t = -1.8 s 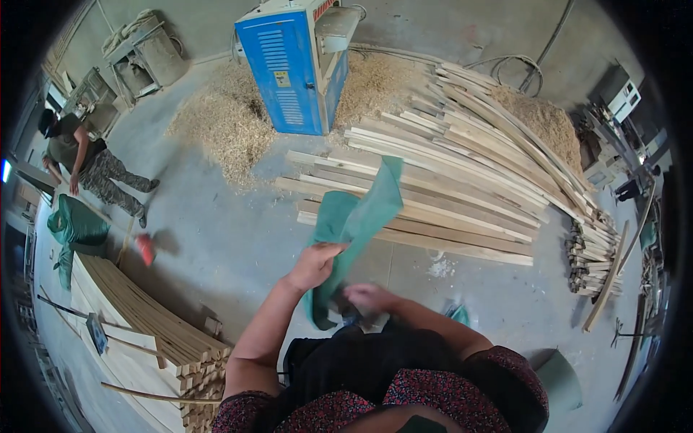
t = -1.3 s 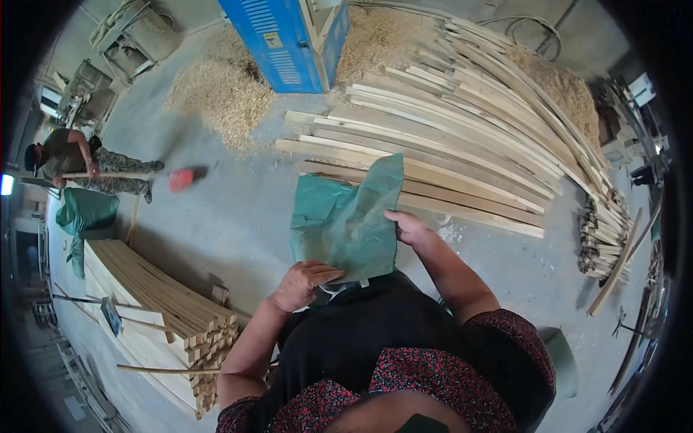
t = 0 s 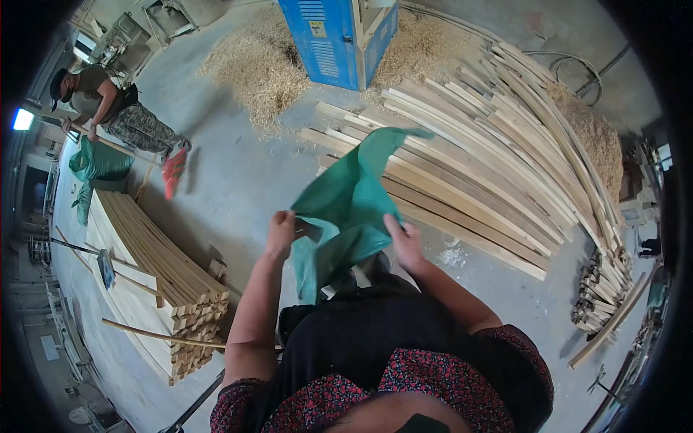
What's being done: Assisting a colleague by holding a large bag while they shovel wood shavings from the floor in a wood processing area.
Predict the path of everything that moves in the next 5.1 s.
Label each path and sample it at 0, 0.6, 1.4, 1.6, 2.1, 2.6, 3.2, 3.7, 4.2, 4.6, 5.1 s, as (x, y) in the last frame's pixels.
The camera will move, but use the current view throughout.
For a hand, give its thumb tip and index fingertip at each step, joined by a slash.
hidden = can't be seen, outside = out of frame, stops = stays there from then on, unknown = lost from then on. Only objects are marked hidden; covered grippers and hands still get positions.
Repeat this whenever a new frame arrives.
green woven sack: (344, 214) (371, 214) (387, 215) (360, 225) (333, 198) (264, 196) (235, 206) (212, 181) (210, 138) (181, 143) (156, 158)
left hand: (293, 213)/(298, 215) (309, 194)/(316, 191) (372, 267)/(379, 261) (262, 226)/(257, 211) (355, 254)/(349, 230) (259, 211)/(229, 202) (192, 243)/(191, 239) (210, 210)/(203, 198) (166, 145)/(176, 138) (120, 176)/(125, 166) (109, 166)/(113, 157)
right hand: (387, 220)/(384, 233) (449, 261)/(456, 258) (384, 189)/(380, 175) (392, 204)/(383, 190) (372, 141)/(357, 155) (303, 136)/(295, 153) (276, 108)/(262, 119) (231, 93)/(224, 105) (233, 87)/(231, 77) (244, 155)/(234, 158) (201, 137)/(202, 118)

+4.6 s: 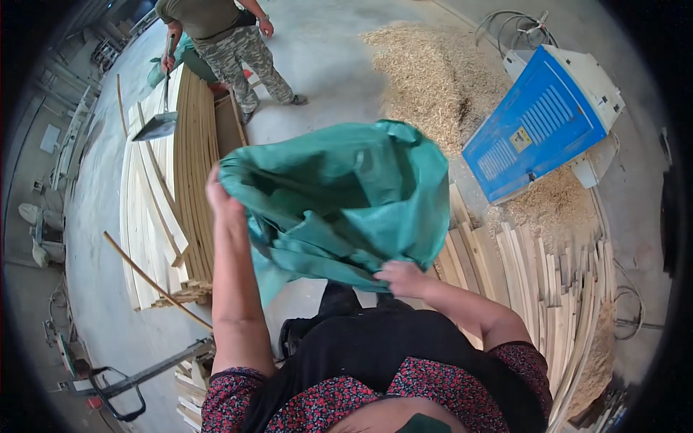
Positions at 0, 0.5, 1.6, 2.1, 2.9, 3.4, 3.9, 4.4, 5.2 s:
green woven sack: (338, 206) (287, 179) (358, 180) (389, 185) (349, 142) (337, 136) (338, 125) (359, 107) (383, 91)
left hand: (220, 162)/(236, 155) (210, 133)/(225, 128) (297, 245)/(296, 243) (328, 227)/(309, 226) (288, 145)/(289, 145) (281, 134)/(282, 143) (281, 122)/(283, 127) (306, 96)/(308, 100) (342, 84)/(341, 83)
right hand: (391, 281)/(380, 276) (355, 187)/(372, 163) (436, 118)/(423, 119) (452, 149)/(437, 147) (404, 183)/(405, 181) (389, 152)/(391, 155) (395, 138)/(394, 142) (414, 127)/(411, 130) (394, 120)/(395, 118)

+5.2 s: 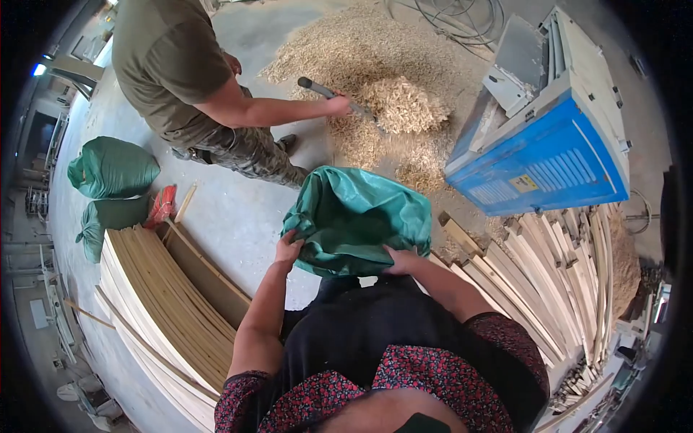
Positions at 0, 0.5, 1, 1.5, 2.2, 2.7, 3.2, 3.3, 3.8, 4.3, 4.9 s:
green woven sack: (355, 222) (350, 198) (357, 208) (349, 216) (340, 217) (339, 202) (340, 187) (335, 184) (328, 197) (321, 204) (305, 217)
left hand: (302, 242)/(297, 232) (295, 214)/(292, 199) (300, 231)/(292, 208) (301, 238)/(288, 218) (285, 249)/(268, 220) (279, 253)/(260, 225) (278, 238)/(262, 209) (273, 239)/(257, 213) (262, 241)/(249, 221) (248, 234)/(243, 212) (261, 264)/(243, 254)
right hand: (391, 265)/(386, 252) (402, 224)/(399, 212) (411, 234)/(406, 232) (403, 220)/(401, 219) (403, 226)/(413, 231) (435, 194)/(433, 197) (434, 200)/(433, 202) (432, 205)/(431, 209) (427, 203)/(422, 211) (419, 218)/(414, 222) (380, 224)/(391, 231)

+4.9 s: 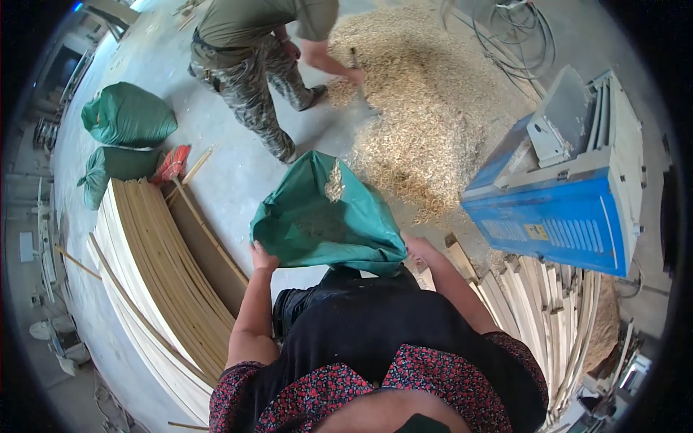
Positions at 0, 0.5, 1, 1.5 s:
green woven sack: (327, 216) (306, 210) (325, 206) (339, 198)
left hand: (272, 253)/(255, 239) (259, 264)/(237, 247) (278, 245)/(259, 220) (288, 241)/(268, 213)
right hand: (401, 240)/(408, 249) (397, 214)/(394, 209) (407, 219)/(409, 221) (430, 206)/(431, 200)

